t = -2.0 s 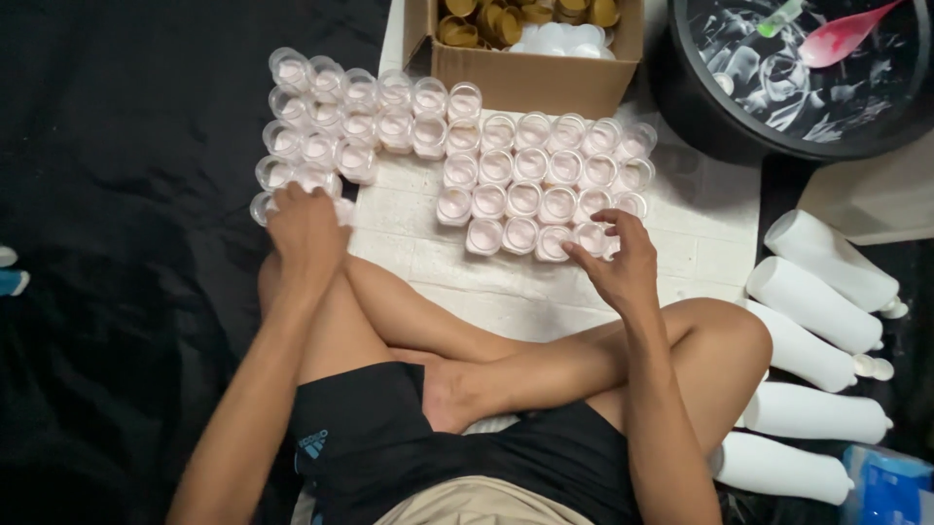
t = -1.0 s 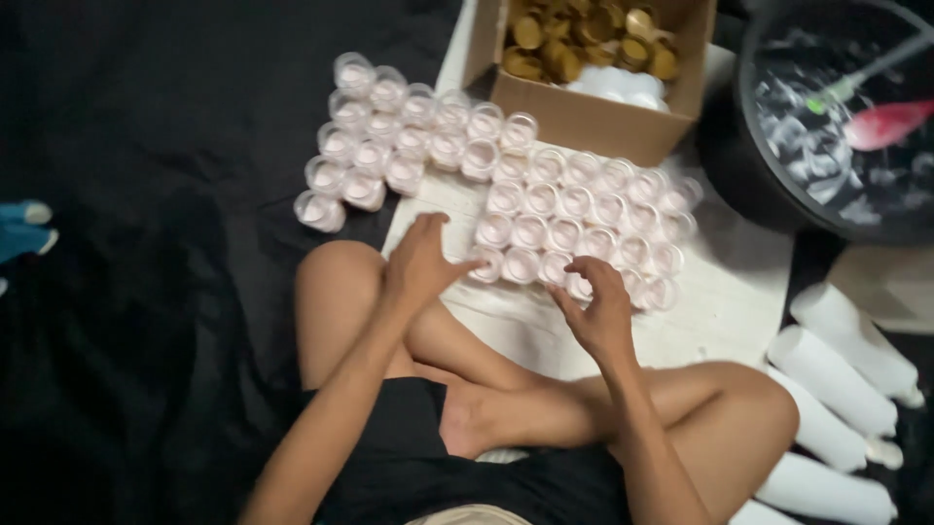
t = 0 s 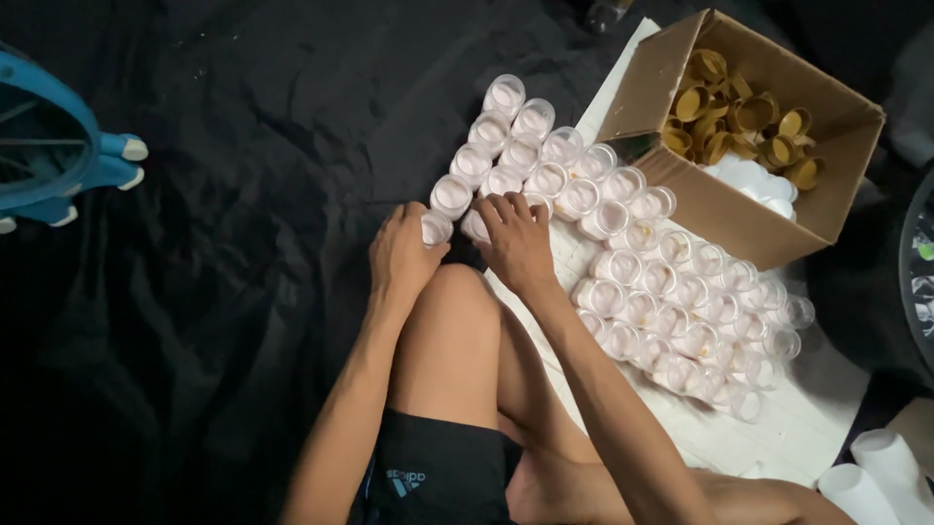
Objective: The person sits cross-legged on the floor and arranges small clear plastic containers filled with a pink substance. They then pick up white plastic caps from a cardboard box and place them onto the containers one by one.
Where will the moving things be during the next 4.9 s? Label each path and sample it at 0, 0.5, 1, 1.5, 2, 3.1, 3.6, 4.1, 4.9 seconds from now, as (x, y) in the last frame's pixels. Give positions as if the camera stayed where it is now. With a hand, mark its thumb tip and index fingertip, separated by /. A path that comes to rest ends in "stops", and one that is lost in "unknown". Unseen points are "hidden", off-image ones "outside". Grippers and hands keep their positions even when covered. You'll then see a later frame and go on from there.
clear jar of pink cream: (435, 227) (498, 251) (569, 277) stops
clear jar of pink cream: (479, 225) (563, 266) (586, 249) (591, 251) hidden (591, 252) stops
clear jar of pink cream: (527, 212) (527, 212) (527, 212) (527, 212) (530, 216) (560, 232) stops
clear jar of pink cream: (655, 204) (655, 204) (655, 204) (655, 204) (655, 204) (653, 209) (656, 210) (680, 201) (537, 264)
left hand: (442, 244)/(423, 219) (505, 276)/(489, 234) (566, 299)/(554, 260) (573, 308)/(556, 265) (542, 244)/(538, 200) (561, 247)/(558, 196) (510, 211)/(505, 193) (467, 202)/(458, 184) (513, 212)/(506, 184)
right hand: (484, 246)/(479, 208) (564, 291)/(571, 244) (591, 275)/(590, 239) (597, 271)/(598, 246) (583, 226)/(596, 190) (644, 218)/(674, 195) (642, 217)/(678, 197) (665, 206)/(706, 181) (524, 274)/(547, 247)

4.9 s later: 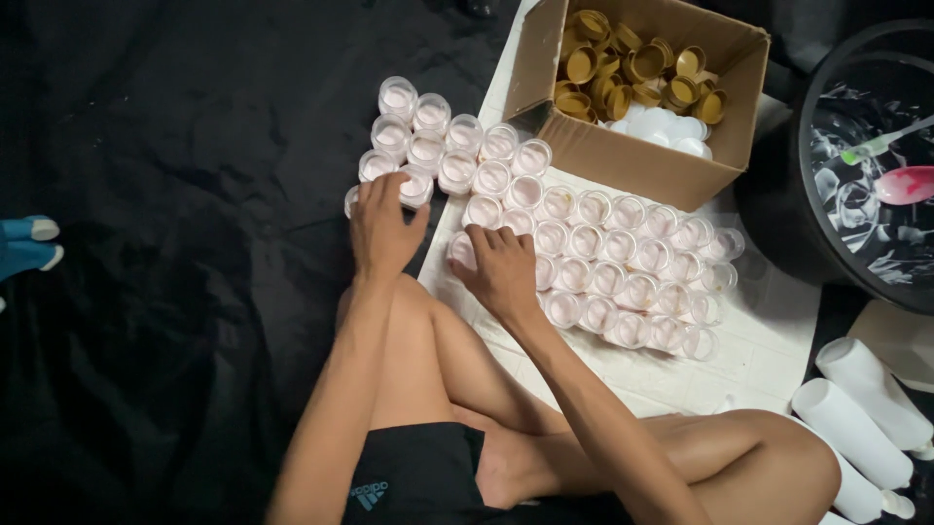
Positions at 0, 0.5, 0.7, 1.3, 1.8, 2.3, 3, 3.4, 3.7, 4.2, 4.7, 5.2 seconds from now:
clear jar of pink cream: (356, 203) (356, 203) (356, 203) (368, 207) (473, 298) (491, 298) stops
clear jar of pink cream: (414, 185) (425, 195) (450, 205) stops
clear jar of pink cream: (378, 166) (378, 166) (378, 166) (378, 166) (378, 166) (378, 166) (401, 188) (415, 187) stops
clear jar of pink cream: (390, 134) (390, 134) (390, 134) (390, 134) (390, 134) (390, 134) (390, 134) (390, 134) (390, 139) (357, 186) (459, 289) (459, 291)
left hand: (424, 206)/(409, 181) (438, 210)/(415, 161) (460, 219)/(440, 165) (384, 219)/(349, 179) (484, 314)/(454, 254) (475, 311)/(461, 256) (412, 204)/(388, 180) (405, 204)/(397, 171) (400, 157)/(375, 114) (375, 203)/(345, 175) (467, 303)/(434, 259) (384, 167)/(376, 144)
right hand: (453, 264)/(466, 232) (512, 292)/(526, 269) (527, 298)/(541, 277) (532, 299)/(546, 279) (561, 304)/(577, 284) (557, 314)/(572, 292) (545, 310)/(557, 288) (532, 315)/(542, 294) (528, 318)/(534, 295) (533, 315)/(539, 291) (542, 321)/(548, 297) (540, 321)/(547, 298)

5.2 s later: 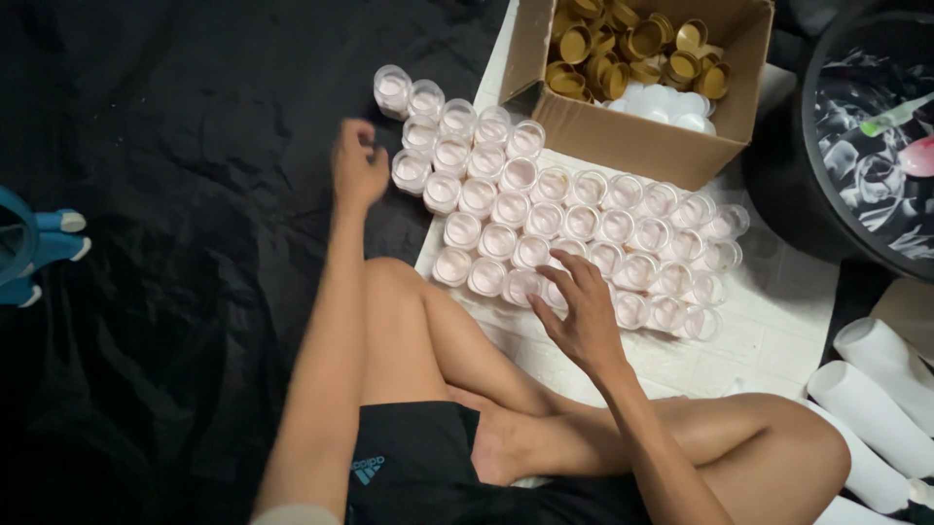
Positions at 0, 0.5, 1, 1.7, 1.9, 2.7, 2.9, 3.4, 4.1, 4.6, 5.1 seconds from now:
clear jar of pink cream: (391, 89) (378, 111) (418, 229) (430, 227) (434, 228) (428, 222) stops
left hand: (382, 151)/(372, 129) (383, 135)/(380, 96) (424, 254)/(431, 209) (399, 227)/(424, 215) (416, 228)/(435, 227) (565, 307)/(577, 279) (564, 288)/(579, 265) (537, 176)/(534, 170) (543, 163)/(544, 162) (551, 164)/(551, 165) (553, 166)/(553, 163)
right hand: (532, 295)/(538, 271) (539, 294)/(546, 266) (534, 296)/(541, 266) (545, 311)/(547, 286) (560, 304)/(559, 302) (582, 277)/(586, 236) (561, 299)/(575, 234) (682, 145)/(696, 123) (658, 123)/(690, 108) (653, 121)/(678, 113) (657, 128)/(678, 111)

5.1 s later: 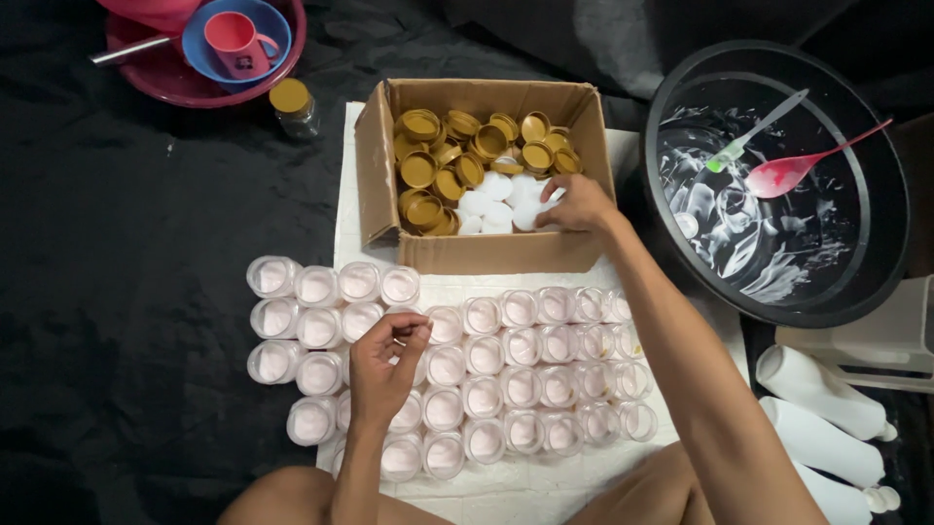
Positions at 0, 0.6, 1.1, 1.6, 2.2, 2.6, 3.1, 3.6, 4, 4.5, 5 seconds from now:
handful of white plastic caps: (537, 209) (527, 314) (511, 495) outside (525, 519) (482, 506) (507, 500) (511, 497) (509, 492) stops
white plastic cap: hidden hidden hidden hidden (559, 524) (529, 520) (614, 505) (646, 436) (634, 431) stops
left hand: (428, 328)/(427, 320) (474, 349)/(453, 298) (455, 444)/(496, 434) (485, 475)/(503, 472) (545, 505)/(525, 487) (508, 491)/(481, 470) (514, 476)/(504, 456) (507, 477)/(518, 459) (500, 474)/(518, 452) (507, 473)/(523, 450) (506, 464)/(526, 448)
right hand: (529, 224)/(543, 200) (508, 326)/(518, 287) outside/(506, 475) outside/(552, 519) (570, 452)/(576, 453) (520, 509)/(541, 462) (591, 484)/(598, 488) (623, 441)/(642, 434) (614, 433)/(631, 429) (619, 430)/(627, 409) (617, 426)/(622, 406)

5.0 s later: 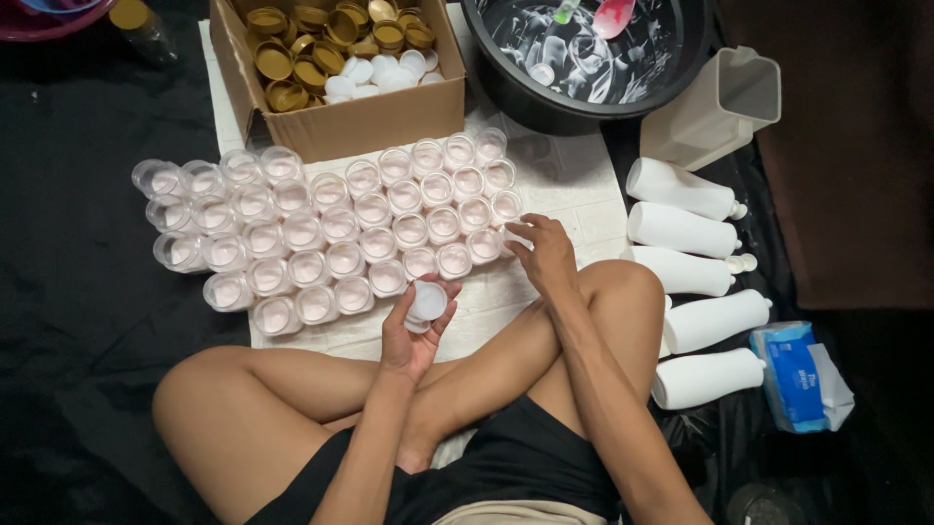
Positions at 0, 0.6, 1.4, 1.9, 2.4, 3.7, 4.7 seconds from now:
white plastic cap: hidden hidden hidden (454, 261) (506, 207) stops
right hand: (507, 243)/(509, 227) (509, 246)/(509, 233) (428, 323)/(435, 300) (453, 284)/(458, 251) (499, 217)/(504, 189) (502, 213)/(500, 197) (480, 231)/(479, 207)

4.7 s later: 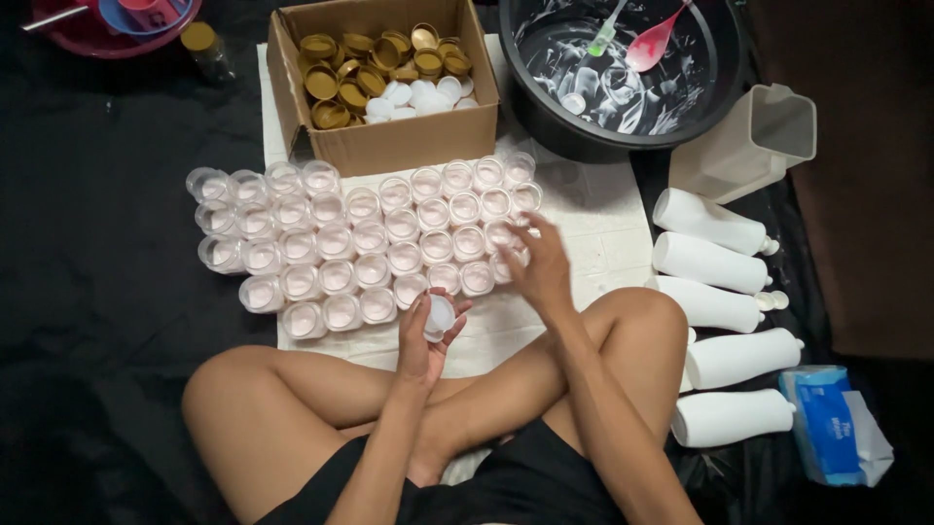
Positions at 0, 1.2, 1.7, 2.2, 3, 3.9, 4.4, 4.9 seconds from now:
left hand: (425, 295)/(441, 291) (423, 293)/(443, 294) (425, 295)/(447, 295) (427, 295)/(447, 294) (428, 295)/(447, 295) (420, 289)/(428, 286) (413, 279)/(427, 287) (411, 286)/(430, 288)
right hand: (501, 251)/(502, 228) (522, 208)/(538, 183) (521, 204)/(529, 179) (522, 206)/(521, 187) (523, 206)/(528, 182) (433, 317)/(431, 294) (428, 327)/(423, 290) (467, 254)/(482, 258)

